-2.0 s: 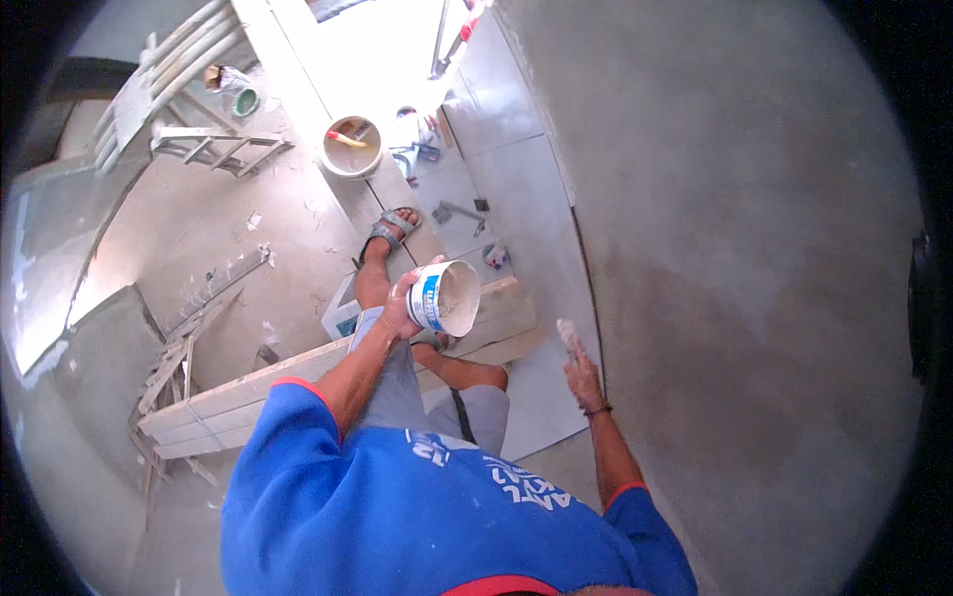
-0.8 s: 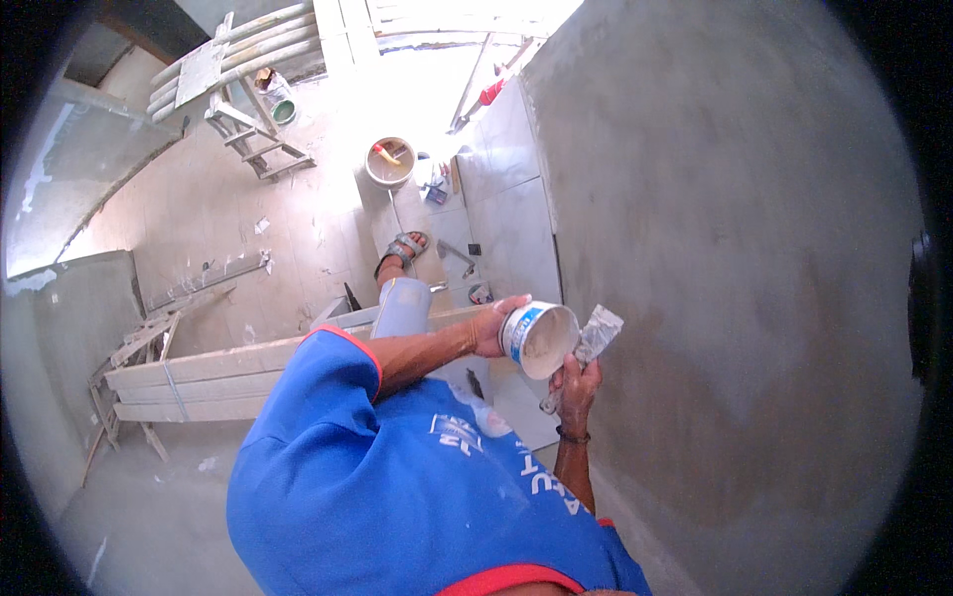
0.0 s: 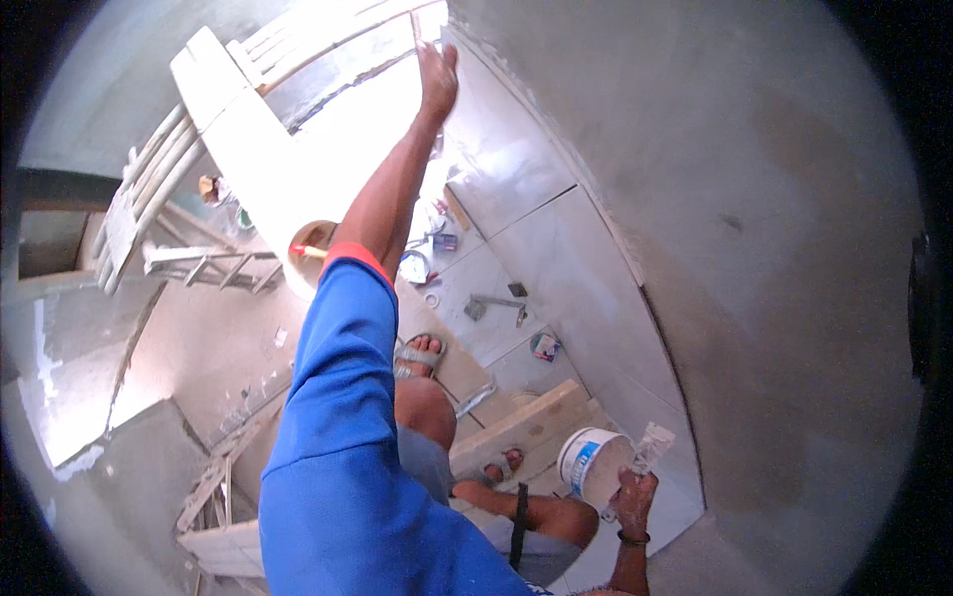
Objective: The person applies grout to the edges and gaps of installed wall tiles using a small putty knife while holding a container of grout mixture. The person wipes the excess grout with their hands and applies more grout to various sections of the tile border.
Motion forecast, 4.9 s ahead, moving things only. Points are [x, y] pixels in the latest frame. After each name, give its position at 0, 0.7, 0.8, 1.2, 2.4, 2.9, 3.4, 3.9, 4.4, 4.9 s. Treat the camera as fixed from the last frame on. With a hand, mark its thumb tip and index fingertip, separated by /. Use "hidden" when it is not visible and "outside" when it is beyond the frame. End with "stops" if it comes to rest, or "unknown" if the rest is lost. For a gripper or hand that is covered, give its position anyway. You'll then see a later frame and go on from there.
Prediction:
small white grout container with blue label: [596, 468] [600, 450] [598, 452] [595, 452] [594, 453] [592, 452] stops
small grout-covered putty knife: [649, 451] [646, 441] [643, 444] [638, 445] [636, 445] [632, 446] [630, 447] [629, 452] [626, 449] [625, 444]
left hand: [451, 48]/[432, 41] [586, 192]/[557, 139] [601, 226]/[579, 170] [625, 275]/[614, 226] [610, 245]/[587, 183] [627, 349]/[647, 300] [587, 244]/[591, 209] [606, 240]/[613, 205] [634, 322]/[653, 290] [581, 192]/[576, 159]
right hand: [621, 469]/[623, 470] [625, 452]/[624, 457] [623, 453]/[622, 459] [618, 453]/[618, 456] [616, 457]/[614, 463] [615, 455]/[613, 458] [609, 458]/[609, 462] [609, 461]/[610, 455] stops

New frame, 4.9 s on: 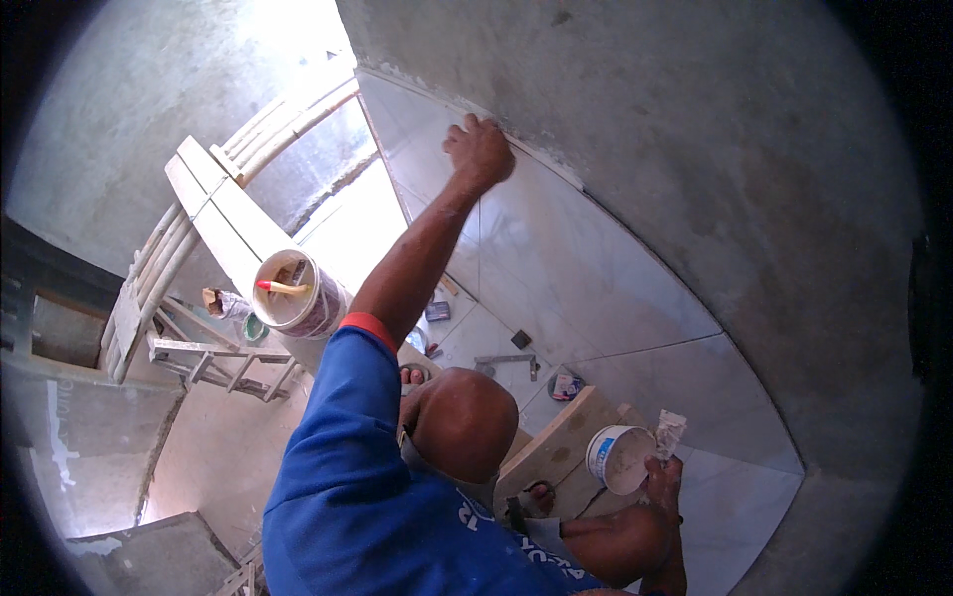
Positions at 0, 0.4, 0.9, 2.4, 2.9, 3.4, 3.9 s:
small white grout container with blue label: [622, 459] [614, 456] [619, 458] [612, 440] [607, 446] [601, 447] [602, 453]
small grout-covered putty knife: [669, 437] [661, 433] [666, 434] [659, 414] [653, 424] [646, 428] [648, 437]
left hand: [497, 151]/[483, 127] [574, 216]/[571, 186] [440, 129]/[425, 95] [422, 109]/[410, 87] [502, 150]/[483, 131] [602, 240]/[584, 204] [571, 274]/[591, 238]
right hand: [648, 460]/[650, 454] [641, 457]/[645, 452] [647, 458]/[653, 450] [640, 441]/[646, 431] [635, 449]/[637, 444] [630, 452]/[631, 445] [629, 460]/[634, 451]

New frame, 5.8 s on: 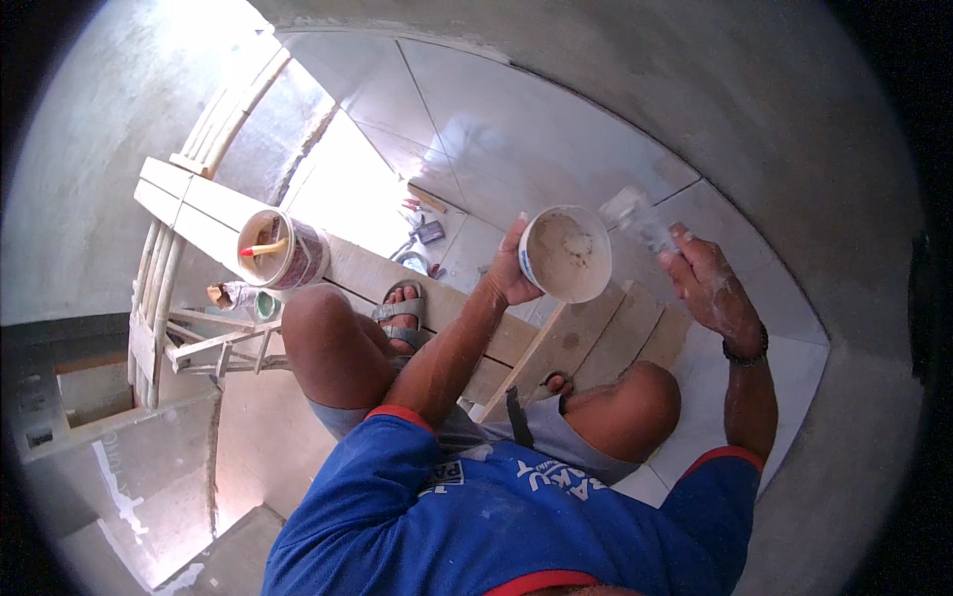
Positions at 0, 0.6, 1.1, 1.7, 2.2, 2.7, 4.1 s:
small white grout container with blue label: [564, 255] [576, 244] [580, 250] [587, 261] [570, 264] [514, 238] [482, 176]
small grout-covered putty knife: [640, 223] [616, 237] [600, 245] [603, 272] [586, 278] [549, 242] [537, 88]
left hand: [519, 213]/[574, 225] [538, 211]/[576, 200] [549, 213]/[583, 206] [578, 236]/[588, 232] [562, 230]/[575, 233] [481, 205]/[526, 204] [448, 174]/[483, 161]
right hand: [664, 261]/[668, 243] [639, 257]/[642, 244] [619, 259]/[620, 250] [616, 283]/[614, 268] [599, 281]/[604, 272] [587, 251]/[590, 261] [509, 125]/[541, 94]

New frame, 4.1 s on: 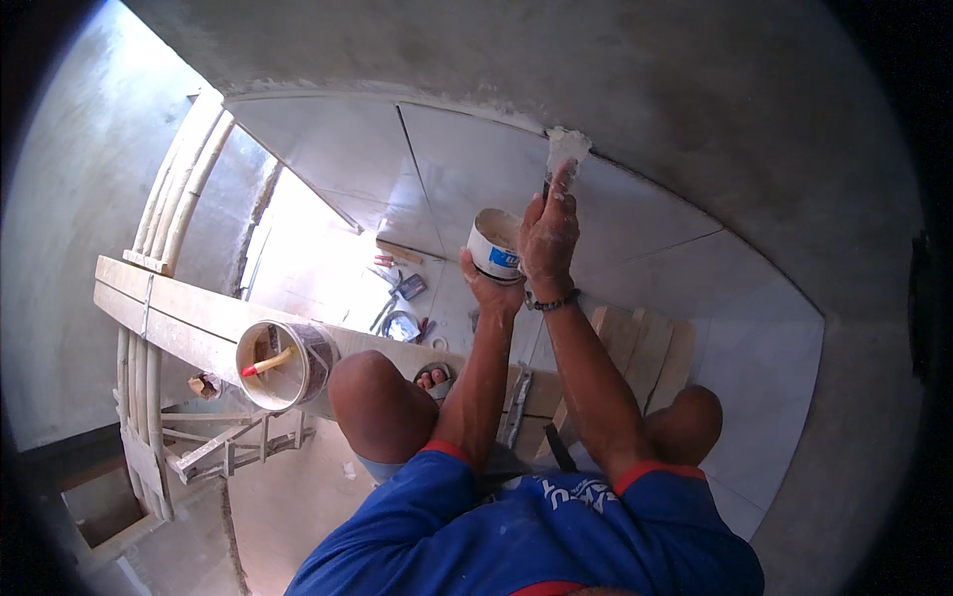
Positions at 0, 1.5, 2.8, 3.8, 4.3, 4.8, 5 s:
small white grout container with blue label: [497, 246] [529, 221] [522, 228] [529, 235] [404, 216] [401, 241] [426, 224]
small grout-covered putty knife: [566, 155] [569, 163] [586, 172] [546, 148] [663, 190] [512, 132] [588, 159]
left hand: [461, 251]/[493, 228] [492, 222]/[525, 203] [489, 228]/[524, 211] [476, 247]/[508, 214] [326, 256]/[383, 182] [312, 302]/[364, 206] [338, 281]/[384, 192]
right hand: [538, 198]/[572, 162] [556, 204]/[574, 167] [557, 208]/[587, 175] [580, 172]/[555, 141] [687, 219]/[671, 188] [548, 147]/[523, 122] [629, 182]/[607, 153]

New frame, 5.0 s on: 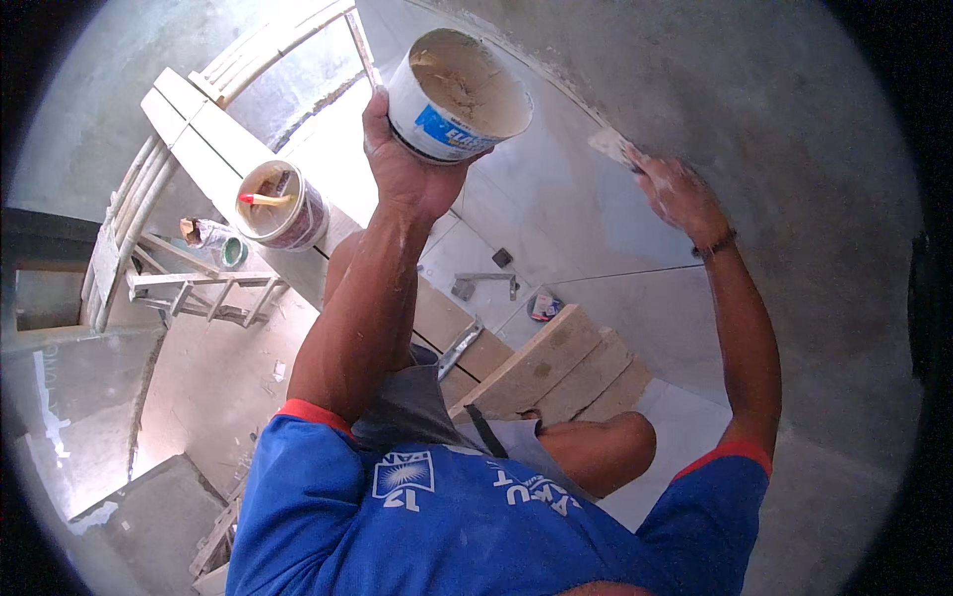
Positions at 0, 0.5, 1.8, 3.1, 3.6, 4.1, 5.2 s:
small white grout container with blue label: [457, 97] [442, 89] [482, 103] [338, 189] hidden hidden hidden
small grout-covered putty knife: [614, 148] [609, 144] [686, 228] hidden hidden hidden hidden
left hand: [376, 94]/[440, 68] [355, 90]/[420, 62] [398, 94]/[463, 72] outside/[510, 46] unknown
right hand: [641, 181]/[632, 151] [636, 183]/[632, 144] [705, 264]/[703, 229] unknown

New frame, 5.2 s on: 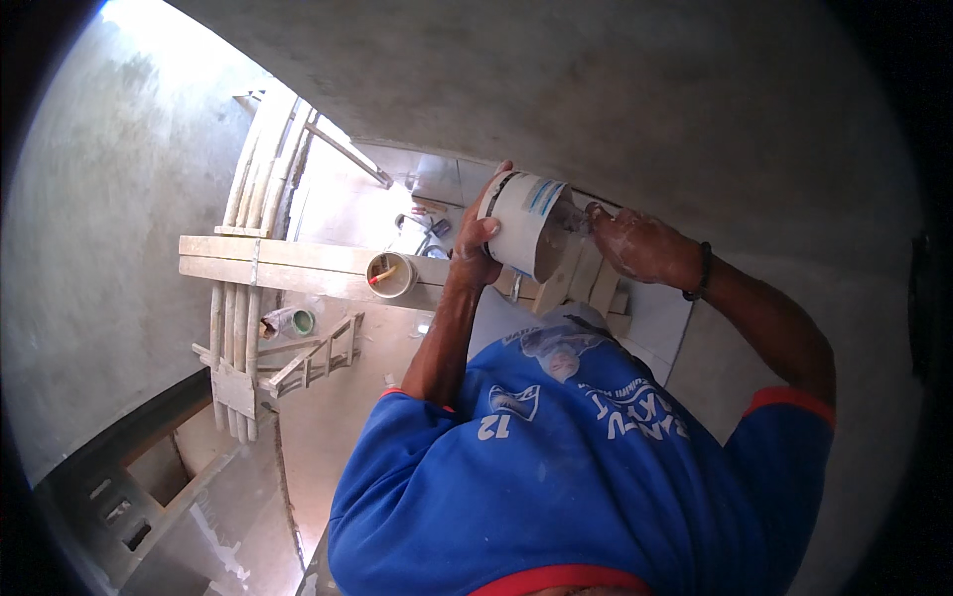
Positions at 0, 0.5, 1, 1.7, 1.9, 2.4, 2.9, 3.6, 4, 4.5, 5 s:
small white grout container with blue label: [527, 225] [491, 219] [453, 205] [467, 193] [471, 195] [466, 200] [478, 199] [495, 246] [500, 242] [483, 226] [480, 238]
small grout-covered putty knife: [570, 219] [527, 262] [497, 260] [519, 189] [530, 196] [507, 226] [524, 165] [505, 237] [495, 274] [471, 209] hidden
left hand: [491, 223]/[510, 171] [444, 231]/[468, 150] [393, 230]/[418, 134] [416, 206]/[430, 130] [420, 208]/[437, 132] [389, 203]/[427, 134] [397, 191]/[440, 134] [451, 200]/[494, 192] [466, 198]/[508, 206] [409, 191]/[471, 174] [436, 193]/[478, 186]
right hand: [603, 243]/[594, 217] [541, 283]/[540, 280] [523, 276]/[529, 281] [572, 197]/[545, 145] [580, 216]/[562, 177] [558, 257]/[545, 212] [567, 195]/[550, 170] [534, 254]/[511, 232] [543, 313]/[531, 288] [582, 245]/[526, 196] [524, 247]/[504, 222]

